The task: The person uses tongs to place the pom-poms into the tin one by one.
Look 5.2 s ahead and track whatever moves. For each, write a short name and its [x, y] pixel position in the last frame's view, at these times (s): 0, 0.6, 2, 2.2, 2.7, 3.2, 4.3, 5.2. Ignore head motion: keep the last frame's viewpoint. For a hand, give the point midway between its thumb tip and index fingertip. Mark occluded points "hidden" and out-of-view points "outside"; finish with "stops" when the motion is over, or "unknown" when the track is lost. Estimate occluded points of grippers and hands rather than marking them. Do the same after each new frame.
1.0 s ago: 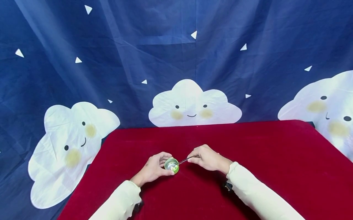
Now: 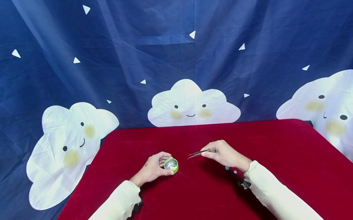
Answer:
black metal tweezers: [198, 153] [204, 152] [222, 150] [224, 150] [226, 150] [227, 149] [222, 149] [213, 149]
small cream pom-pom: hidden hidden [216, 154] [216, 154] [217, 153] [218, 153] [213, 153] [204, 153]
right hand: [201, 156] [207, 155] [225, 153] [227, 153] [230, 152] [230, 152] [225, 152] [216, 152]

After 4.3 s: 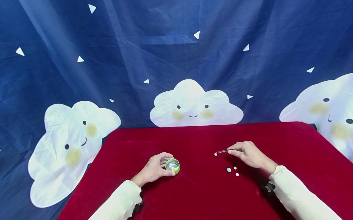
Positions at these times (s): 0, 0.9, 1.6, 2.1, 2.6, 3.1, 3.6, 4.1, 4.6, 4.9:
black metal tweezers: [224, 151] [215, 150] [206, 152] [202, 153] [193, 154] [186, 157] [186, 159] [188, 158] [194, 157] [200, 157]
small cream pom-pom: [216, 154] [206, 154] [197, 156] [192, 157] [184, 159] [178, 162] [176, 166] hidden hidden hidden
right hand: [228, 153] [218, 153] [209, 154] [203, 155] [196, 156] [188, 159] [187, 161] [191, 161] [196, 159] [202, 159]

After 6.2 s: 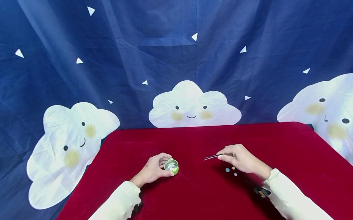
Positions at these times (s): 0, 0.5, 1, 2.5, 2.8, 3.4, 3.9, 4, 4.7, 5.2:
black metal tweezers: [214, 156] [220, 155] [226, 155] [239, 164] [239, 165] [237, 165] [229, 161] [225, 160] [214, 156] [206, 155]
light blue pom-pom: [227, 170] [227, 170] [227, 170] [227, 170] [228, 170] [225, 170] [218, 166] [214, 165] [203, 162] [197, 161]
right hand: [217, 159] [224, 157] [230, 158] [243, 167] [244, 168] [240, 169] [233, 164] [229, 163] [217, 159] [210, 157]

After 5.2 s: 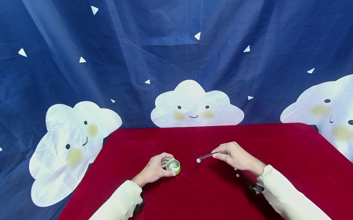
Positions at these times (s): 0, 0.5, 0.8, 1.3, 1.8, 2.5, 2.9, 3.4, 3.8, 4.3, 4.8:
black metal tweezers: [208, 155] [200, 154] [194, 155] [188, 157] [186, 159] [188, 161] [188, 160] [195, 159] [203, 160] [211, 159] [219, 159]
light blue pom-pom: [199, 161] [190, 160] [185, 161] [178, 163] [176, 166] [176, 167] [174, 169] stops
right hand: [212, 158] [203, 157] [197, 157] [190, 158] [187, 161] [190, 163] [191, 163] [197, 162] [205, 163] [214, 163] [222, 162]

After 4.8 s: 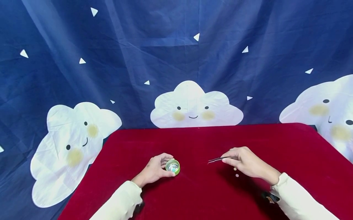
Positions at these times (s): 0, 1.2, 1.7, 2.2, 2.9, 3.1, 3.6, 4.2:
black metal tweezers: [218, 159] [237, 159] [241, 160] [246, 160] [247, 164] stops
right hand: [222, 162] [241, 163] [246, 163] [251, 163] stops

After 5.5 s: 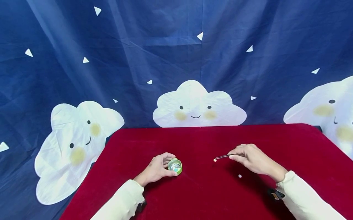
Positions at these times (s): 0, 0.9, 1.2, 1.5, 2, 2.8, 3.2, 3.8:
black metal tweezers: [225, 156] [209, 154] [205, 154] [200, 154] [193, 155] [188, 160] stops
small yellow pom-pom: [215, 160] [200, 159] [196, 159] [190, 159] [184, 160] [179, 166] [179, 167] hidden
right hand: [229, 158] [212, 157] [208, 157] [203, 157] [195, 157] [190, 161] stops

